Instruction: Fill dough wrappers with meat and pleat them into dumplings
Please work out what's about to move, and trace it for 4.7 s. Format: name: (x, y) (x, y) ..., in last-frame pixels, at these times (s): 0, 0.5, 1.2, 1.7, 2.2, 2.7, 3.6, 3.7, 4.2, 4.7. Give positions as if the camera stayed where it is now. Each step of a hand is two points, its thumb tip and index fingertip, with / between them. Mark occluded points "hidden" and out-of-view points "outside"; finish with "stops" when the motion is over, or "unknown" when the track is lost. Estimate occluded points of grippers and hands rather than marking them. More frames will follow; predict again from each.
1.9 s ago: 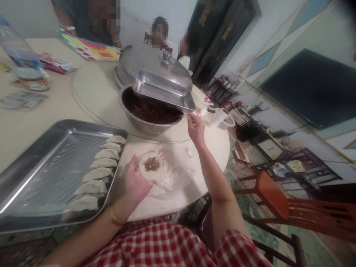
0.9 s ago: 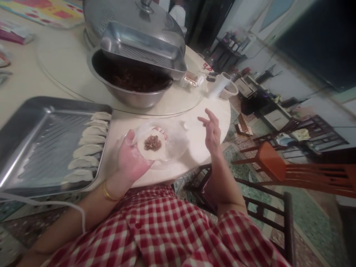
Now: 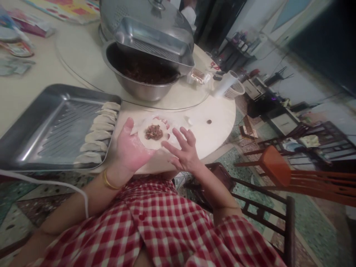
round dough wrapper with meat filling: (154, 133) (154, 131) (162, 139) (163, 149) (164, 146) (164, 143) (154, 135) (154, 135) (154, 133) (156, 135)
left hand: (134, 119)/(158, 116) (131, 117)/(156, 114) (145, 122)/(166, 120) (150, 127)/(171, 125) (147, 125)/(169, 126) (148, 124)/(170, 126) (132, 120)/(157, 117) (132, 120)/(157, 116) (129, 116)/(157, 116) (135, 117)/(161, 117)
right hand: (164, 164)/(160, 146) (200, 116)/(197, 118) (181, 135)/(169, 126) (161, 143)/(152, 138) (199, 111)/(197, 116) (193, 118)/(183, 116) (144, 169)/(143, 144) (146, 172)/(145, 148) (154, 173)/(153, 149) (152, 171)/(149, 150)

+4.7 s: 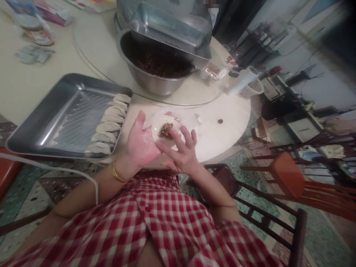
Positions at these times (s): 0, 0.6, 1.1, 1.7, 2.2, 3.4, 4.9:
round dough wrapper with meat filling: (165, 131) (162, 127) (162, 130) (166, 133) (167, 133) (169, 135) (171, 145)
left hand: (145, 111)/(172, 113) (137, 107)/(165, 108) (139, 109)/(167, 110) (146, 114)/(171, 116) (147, 114)/(171, 115) (150, 115)/(174, 118) (175, 141)/(178, 136)
right hand: (159, 168)/(157, 146) (182, 162)/(174, 146) (188, 149)/(175, 140) (176, 151)/(175, 148) (187, 151)/(187, 154) (176, 150)/(174, 150) (173, 154)/(172, 155)

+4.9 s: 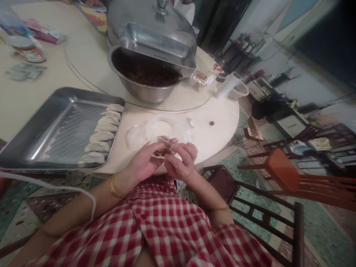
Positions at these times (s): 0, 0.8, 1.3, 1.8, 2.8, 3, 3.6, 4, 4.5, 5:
round dough wrapper with meat filling: (164, 149) (164, 149) (162, 151) (161, 153) (156, 152) stops
left hand: (167, 145)/(170, 140) (163, 144)/(168, 142) (163, 143)/(164, 131) (156, 149)/(155, 149) (154, 150)/(154, 152) (154, 150)/(154, 152) (152, 154)/(155, 150) (152, 148)/(153, 150) (152, 152)/(153, 153) (151, 151)/(153, 149)
right hand: (165, 157)/(164, 158) (169, 150)/(170, 142) (165, 149)/(159, 146) (166, 147)/(162, 148) (159, 147)/(158, 148) (159, 146)/(158, 149) (159, 147)/(158, 149) (161, 146)/(159, 149) (158, 145)/(157, 148) (158, 147)/(156, 150)

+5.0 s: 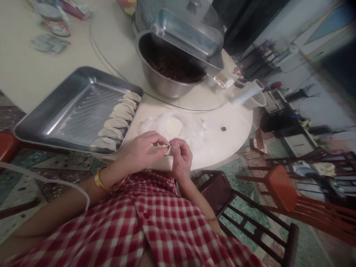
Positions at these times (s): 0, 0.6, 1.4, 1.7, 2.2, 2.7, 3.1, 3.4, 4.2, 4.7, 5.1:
round dough wrapper with meat filling: (167, 149) (168, 149) (168, 149) (169, 148) (167, 149) (166, 148) (165, 150) (164, 150) (161, 150) stops
left hand: (166, 147)/(167, 145) (166, 147)/(167, 148) (165, 145)/(164, 147) (165, 146)/(168, 147) (160, 147)/(160, 148) (157, 146)/(158, 143) (159, 152)/(163, 148) (156, 147)/(159, 144) (155, 147)/(155, 149) (155, 148)/(154, 151) (155, 150)/(154, 151)
right hand: (174, 144)/(171, 147) (174, 143)/(171, 146) (165, 149)/(168, 149) (169, 147)/(169, 144) (171, 147)/(172, 149) (172, 145)/(174, 145) (169, 147)/(172, 146) (167, 149)/(173, 144) (161, 151)/(163, 145) (158, 153)/(162, 145) (159, 150)/(162, 144)

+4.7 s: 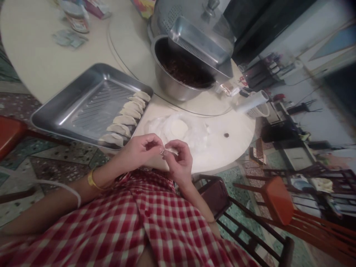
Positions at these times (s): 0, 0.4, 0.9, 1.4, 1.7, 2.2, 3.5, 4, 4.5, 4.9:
round dough wrapper with meat filling: (167, 151) (167, 150) (166, 149) (165, 150) (164, 151) (165, 151) (176, 147) stops
left hand: (163, 147)/(161, 150) (162, 150)/(161, 150) (158, 149)/(158, 150) (158, 147)/(157, 149) (161, 148)/(161, 139) (163, 146)/(166, 142) (175, 142)/(177, 140) (177, 146)/(178, 141) (175, 149)/(176, 143) (175, 150)/(176, 144)
right hand: (165, 152)/(169, 145) (166, 149)/(169, 144) (169, 148)/(172, 143) (167, 149)/(170, 141) (174, 147)/(170, 139) (181, 145)/(170, 136) (179, 148)/(179, 145) (186, 153)/(185, 149) (185, 155)/(184, 150) (181, 157)/(179, 153)

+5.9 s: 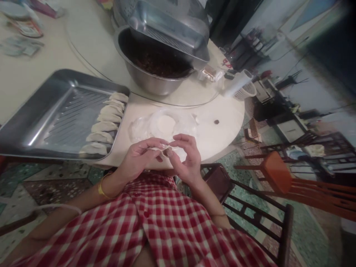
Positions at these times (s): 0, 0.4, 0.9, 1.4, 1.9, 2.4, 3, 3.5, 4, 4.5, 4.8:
left hand: (160, 150)/(163, 150) (161, 155)/(160, 152) (159, 151)/(156, 149) (158, 145)/(159, 146) (159, 150)/(160, 144) (163, 148)/(163, 148) (164, 154)/(165, 152) (166, 154)/(166, 151) (164, 147)/(164, 147) stops
right hand: (171, 151)/(170, 146) (171, 148)/(169, 148) (165, 153)/(161, 151) (162, 148)/(161, 145) (176, 153)/(174, 146) (170, 155)/(170, 149) (173, 153)/(169, 150) (173, 152)/(169, 152) (171, 155)/(168, 153) (174, 152)/(171, 152) (173, 153)/(172, 149)

